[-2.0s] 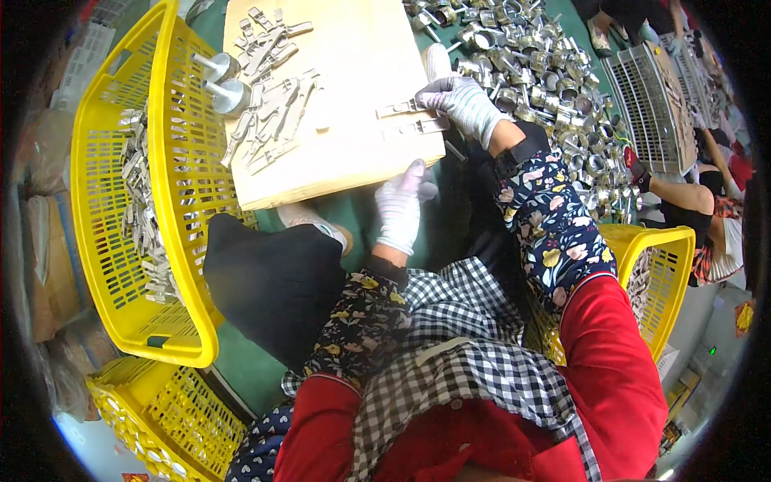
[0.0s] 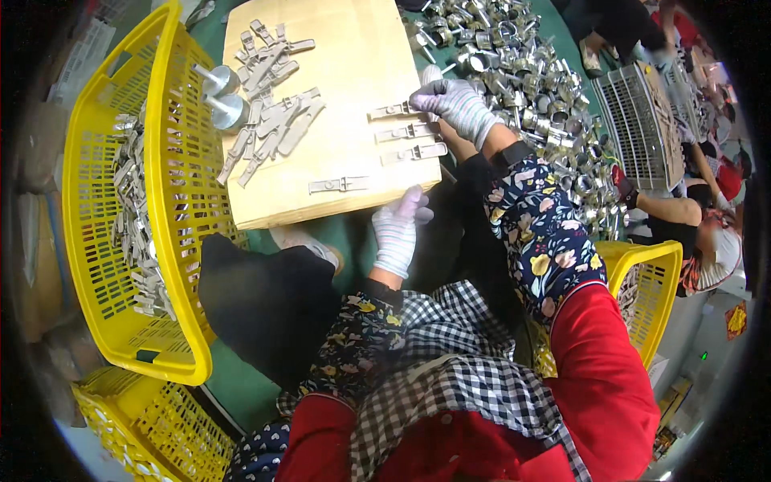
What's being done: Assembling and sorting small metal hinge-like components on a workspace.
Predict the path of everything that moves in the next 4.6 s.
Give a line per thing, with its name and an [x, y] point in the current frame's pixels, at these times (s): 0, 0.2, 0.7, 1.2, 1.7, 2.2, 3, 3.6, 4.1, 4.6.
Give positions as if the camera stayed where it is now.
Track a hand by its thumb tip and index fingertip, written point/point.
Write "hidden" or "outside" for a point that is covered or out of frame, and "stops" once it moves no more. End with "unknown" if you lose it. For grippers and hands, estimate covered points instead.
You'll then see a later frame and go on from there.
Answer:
flat metal latch: [339, 184] [339, 184] [339, 184] [339, 184] [336, 183] [393, 86] stops
left hand: [416, 189]/[420, 197] [417, 188]/[420, 197] [416, 189]/[420, 196] [417, 191]/[421, 199] [410, 185]/[414, 180] [418, 189]/[423, 197] unknown
right hand: [413, 101]/[418, 99] [413, 100]/[418, 97] [412, 102]/[418, 99] [411, 105]/[421, 102] [367, 183]/[368, 171] [412, 80]/[413, 77] [406, 84]/[409, 83] [401, 83]/[415, 62] [333, 158]/[338, 150] [365, 114]/[368, 93]

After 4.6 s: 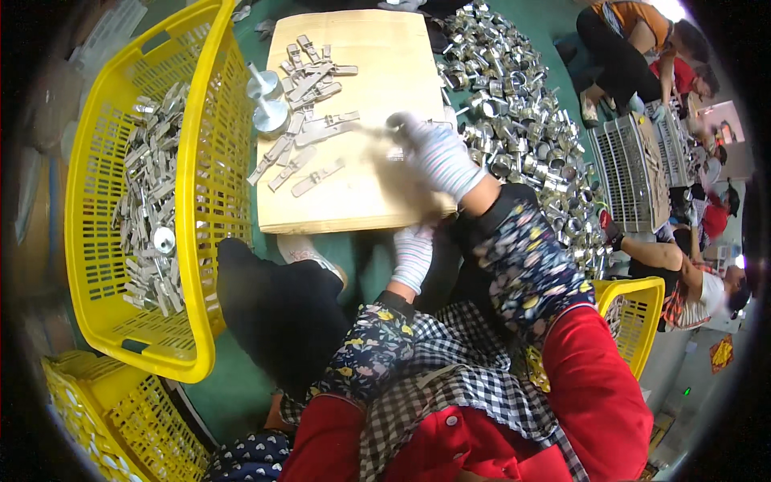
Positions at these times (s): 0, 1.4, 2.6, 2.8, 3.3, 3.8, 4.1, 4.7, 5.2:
flat metal latch: [393, 128] [419, 109] stops
flat metal latch: hidden hidden [331, 122] [423, 80] [419, 86] stops
left hand: [441, 222]/[439, 224] [433, 221]/[436, 230] [419, 225]/[431, 223] [436, 223]/[438, 229] [431, 226]/[434, 234] [432, 226]/[434, 232] [432, 226]/[435, 233] [428, 223]/[429, 228] [426, 222]/[426, 229]
right hand: [401, 142]/[404, 124] [435, 107]/[439, 104] [355, 132]/[342, 120] [430, 79]/[430, 77] [427, 86]/[428, 87] [425, 87]/[427, 88] [427, 87]/[435, 87] [444, 87]/[456, 99] [433, 106]/[449, 113]

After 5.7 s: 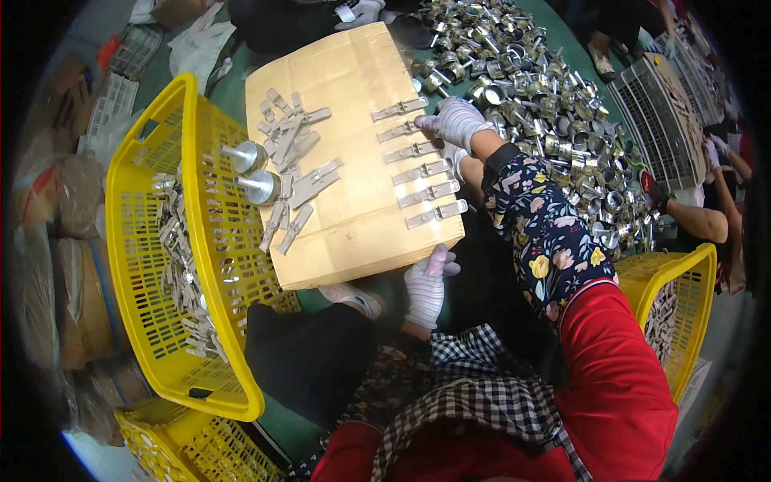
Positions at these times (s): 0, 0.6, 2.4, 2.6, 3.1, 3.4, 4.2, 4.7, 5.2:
metal cylinder fixture with stem: [260, 187] [262, 190] [336, 190] [360, 242] [413, 201] stops
left hand: [442, 247]/[449, 252] [469, 251]/[467, 239] [451, 241]/[455, 233] [454, 236]/[447, 220] [446, 233]/[452, 231] [453, 238]/[459, 244] [444, 218]/[452, 230] [407, 234]/[371, 179] [428, 220]/[402, 196]
right hand: [424, 121]/[446, 123] [270, 193]/[266, 172] [329, 212]/[346, 181] [369, 260]/[360, 210] [435, 220]/[417, 165] [437, 213]/[415, 175] [452, 227]/[413, 187] [432, 222]/[407, 185] [420, 198]/[416, 185]

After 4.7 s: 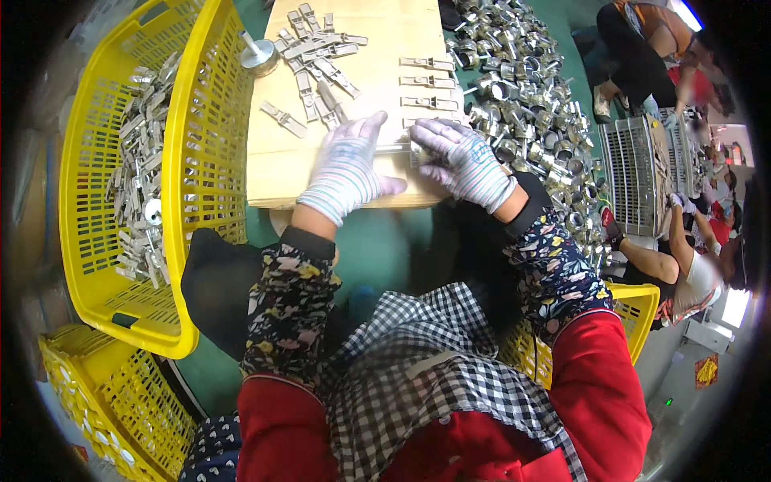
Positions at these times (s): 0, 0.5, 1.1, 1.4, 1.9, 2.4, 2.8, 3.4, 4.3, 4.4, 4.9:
metal cylinder fixture with stem: [418, 148] [416, 148] [424, 130] [429, 118] [421, 97] [425, 103] [419, 84] [415, 73] [411, 31] [409, 33] [414, 92]
left hand: [400, 175]/[381, 111] [420, 169]/[400, 140] [427, 125]/[406, 127] [426, 114]/[405, 124] [424, 87]/[405, 106] [426, 68]/[401, 104] [387, 23]/[369, 71] [418, 42]/[408, 69] [401, 23]/[396, 24] [407, 6]/[396, 27] [405, 61]/[393, 88]
right hand: [426, 171]/[416, 128] [426, 142]/[423, 131] [424, 152]/[428, 98] [429, 135]/[431, 93] [429, 120]/[427, 88] [423, 112]/[439, 76] [426, 104]/[431, 69] [414, 82]/[424, 44] [426, 48]/[421, 13] [420, 40]/[417, 4] [434, 106]/[430, 80]

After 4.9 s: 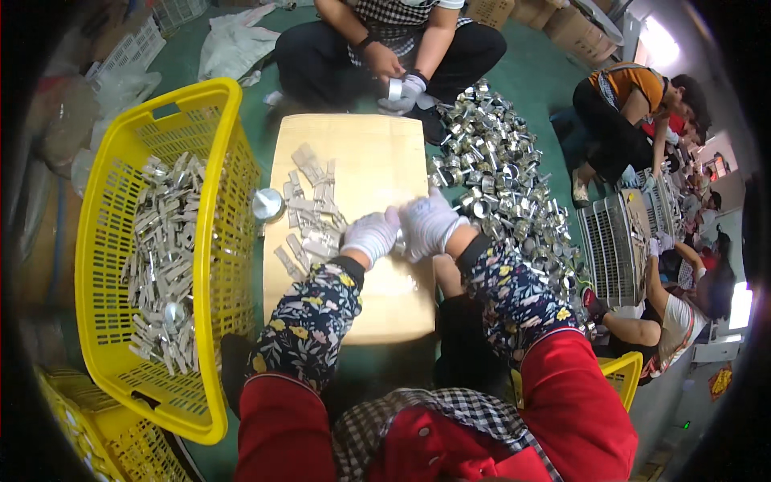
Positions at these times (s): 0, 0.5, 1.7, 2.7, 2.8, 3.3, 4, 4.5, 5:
metal cylinder fixture with stem: [401, 237] [402, 290] [398, 201] [412, 232] [409, 226] [396, 212] [395, 261] [393, 306] [373, 329]
left hand: [393, 208]/[384, 228] [399, 274]/[387, 278] [401, 175]/[387, 196] [405, 206]/[392, 227] [410, 200]/[392, 215] [399, 184]/[379, 204] [373, 274]/[365, 260] [387, 334]/[372, 322] [359, 354]/[357, 356]
right hand: [417, 254]/[415, 226] [412, 309]/[413, 271] [406, 212]/[410, 184] [413, 246]/[421, 216] [421, 244]/[422, 218] [405, 219]/[419, 204] [423, 199]/[407, 191] [489, 336]/[439, 337] [454, 380]/[429, 379]

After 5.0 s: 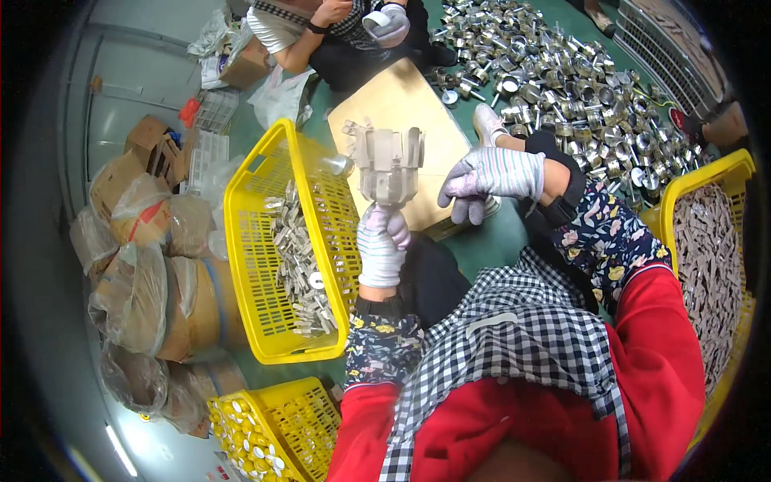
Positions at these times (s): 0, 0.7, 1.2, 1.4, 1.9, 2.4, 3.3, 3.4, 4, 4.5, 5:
metal cylinder fixture with stem: [388, 181] [371, 208] [385, 239] [387, 192] [382, 179] [393, 184] [397, 183] [397, 183] [395, 191] [397, 192] [418, 179]
left hand: [385, 200]/[392, 208] [368, 235]/[385, 232] [442, 253]/[430, 258] [380, 225]/[390, 217] [386, 217]/[403, 191] [400, 217]/[416, 199] [394, 208]/[423, 203] [395, 208]/[423, 203] [401, 218]/[432, 216] [402, 214]/[428, 216] [376, 223]/[409, 190]
right hand: [450, 188]/[451, 205] [429, 190]/[427, 197] [419, 224]/[420, 199] [424, 191]/[423, 170] [400, 212]/[415, 149] [395, 205]/[403, 143] [416, 187]/[431, 145] [414, 189]/[428, 144] [421, 170]/[404, 157] [401, 178]/[392, 157] [408, 207]/[408, 156]

